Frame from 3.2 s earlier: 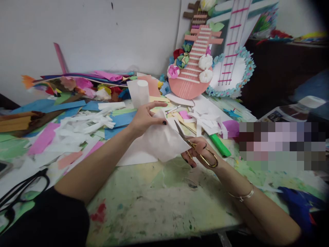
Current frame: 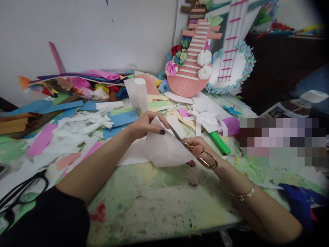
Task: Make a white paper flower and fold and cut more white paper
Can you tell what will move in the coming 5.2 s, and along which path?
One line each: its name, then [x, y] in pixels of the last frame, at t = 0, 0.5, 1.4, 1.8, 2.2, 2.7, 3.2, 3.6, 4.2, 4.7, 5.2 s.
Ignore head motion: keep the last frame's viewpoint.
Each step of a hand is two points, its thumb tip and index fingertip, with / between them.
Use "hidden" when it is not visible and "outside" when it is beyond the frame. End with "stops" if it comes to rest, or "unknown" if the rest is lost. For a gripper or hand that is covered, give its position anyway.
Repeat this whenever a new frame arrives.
gold-handled scissors: [191, 148] [193, 148] [190, 147] [191, 143] [190, 143] [190, 144] [190, 145] [190, 147] [187, 147] [197, 132] [207, 125]
thin white paper sheet: [166, 145] [165, 147] [162, 145] [165, 141] [166, 142] [168, 147] [172, 148] [171, 149] [168, 154] stops
left hand: [165, 133]/[166, 127] [166, 133]/[164, 132] [166, 133]/[161, 133] [164, 127]/[166, 117] [168, 129]/[172, 116] [171, 128]/[172, 124] [171, 134]/[171, 130] [171, 135]/[171, 132] [174, 140]/[174, 137] [173, 137]/[172, 134] [173, 135]/[179, 121]
right hand: [196, 150]/[185, 160] [198, 149]/[188, 160] [190, 157]/[181, 157] [193, 147]/[185, 154] [193, 144]/[187, 154] [193, 144]/[184, 153] [195, 147]/[188, 153] [195, 153]/[184, 155] [191, 151]/[179, 155] [191, 129]/[187, 136] [196, 124]/[196, 124]

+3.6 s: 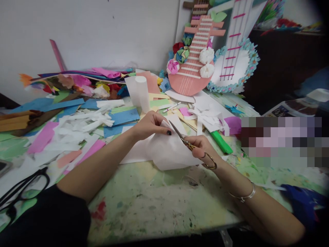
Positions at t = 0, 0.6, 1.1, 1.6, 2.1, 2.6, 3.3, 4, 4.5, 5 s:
gold-handled scissors: [191, 146] [189, 146] [198, 131] [206, 123] [201, 123] [204, 132] [214, 137] stops
thin white paper sheet: [172, 148] [169, 153] [170, 151] [168, 151] [152, 129] [155, 144] [154, 154] [155, 159] [156, 148] [155, 148]
narrow white paper strip: hidden hidden hidden [190, 124] [205, 124] [219, 123] stops
left hand: [172, 134]/[172, 131] [175, 139]/[175, 136] [174, 136]/[172, 133] [174, 134]/[181, 120] [162, 141]/[167, 139] [147, 161]/[152, 160] [149, 168]/[152, 169] [147, 182]/[156, 177] [139, 158]/[143, 159] [135, 154]/[136, 157]
right hand: [196, 153]/[185, 154] [192, 150]/[180, 155] [193, 128]/[188, 135] [198, 122]/[197, 123] [203, 131]/[202, 127] [207, 136]/[207, 134] [185, 137]/[181, 135] [185, 144]/[174, 137] [176, 148]/[169, 149] [174, 154]/[170, 157]

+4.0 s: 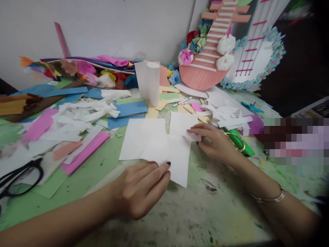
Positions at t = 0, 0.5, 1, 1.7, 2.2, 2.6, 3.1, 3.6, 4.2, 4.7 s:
thin white paper sheet: [169, 156] [170, 143] [167, 144] [168, 142] [167, 140] [167, 140] [167, 140] [167, 141] [173, 143] [190, 135]
left hand: [160, 184]/[171, 179] [150, 154]/[155, 155] [143, 149]/[144, 153] [150, 158]/[151, 163] [152, 148]/[145, 154] [152, 146]/[145, 152] [152, 147]/[146, 151] [152, 148]/[146, 151] [152, 139]/[152, 133] [176, 148]/[177, 138]
right hand: [200, 141]/[187, 133] [192, 145]/[185, 146] [188, 152]/[184, 155] [190, 151]/[186, 155] [189, 147]/[195, 152] [189, 148]/[194, 152] [189, 148]/[194, 152] [189, 148]/[194, 152] [196, 138]/[198, 143] [207, 129]/[209, 110]

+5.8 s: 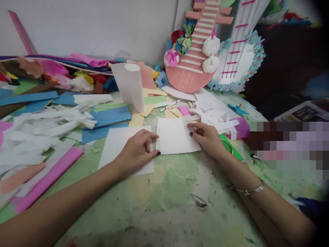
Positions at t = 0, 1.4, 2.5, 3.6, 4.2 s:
left hand: [157, 150]/[158, 140] [157, 149]/[159, 151] stops

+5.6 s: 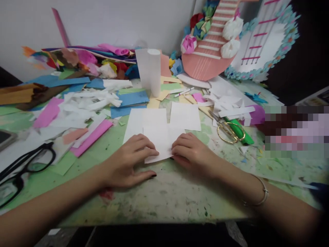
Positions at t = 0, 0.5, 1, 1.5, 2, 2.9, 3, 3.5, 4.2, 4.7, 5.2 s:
left hand: [153, 167]/[159, 157] [149, 157]/[150, 161] [151, 150]/[147, 156] [152, 150]/[146, 156] [151, 152]/[141, 156] [151, 152]/[140, 156] [150, 152]/[139, 156] [152, 155]/[164, 153] [150, 157]/[157, 159] [143, 161]/[148, 164] [151, 157]/[157, 152]
right hand: [173, 153]/[175, 158] [187, 147]/[185, 149] [186, 141]/[191, 148] [187, 145]/[190, 148] [188, 144]/[192, 148] [187, 145]/[193, 148] [188, 145]/[194, 148] [188, 144]/[182, 146] [201, 153]/[189, 156] [207, 152]/[194, 154] [174, 155]/[169, 149]

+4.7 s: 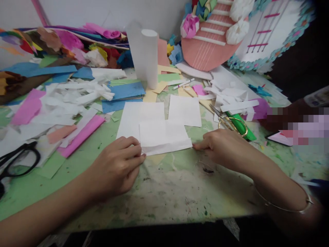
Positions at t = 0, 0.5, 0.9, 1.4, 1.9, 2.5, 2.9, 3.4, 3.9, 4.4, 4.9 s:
thin white paper sheet: [164, 137] [162, 136] [159, 133] [186, 109] [183, 112] [183, 110] [183, 110] [184, 108] [186, 111] stops
left hand: [139, 160]/[145, 163] [148, 156]/[154, 151] [143, 144]/[150, 137] [175, 98]/[168, 88] [171, 101]/[168, 89] [171, 103]/[169, 94] [172, 106]/[173, 97] [172, 105]/[178, 105] [172, 105]/[178, 106] [175, 107]/[189, 107] [181, 110]/[195, 111]
right hand: [208, 149]/[194, 151] [173, 154]/[167, 147] [175, 138]/[168, 140] [198, 107]/[202, 104] [197, 110]/[200, 106] [196, 109]/[195, 104] [199, 101]/[199, 103] [198, 106]/[202, 104] [201, 111]/[200, 108] [204, 111]/[204, 104] [205, 112]/[203, 105]

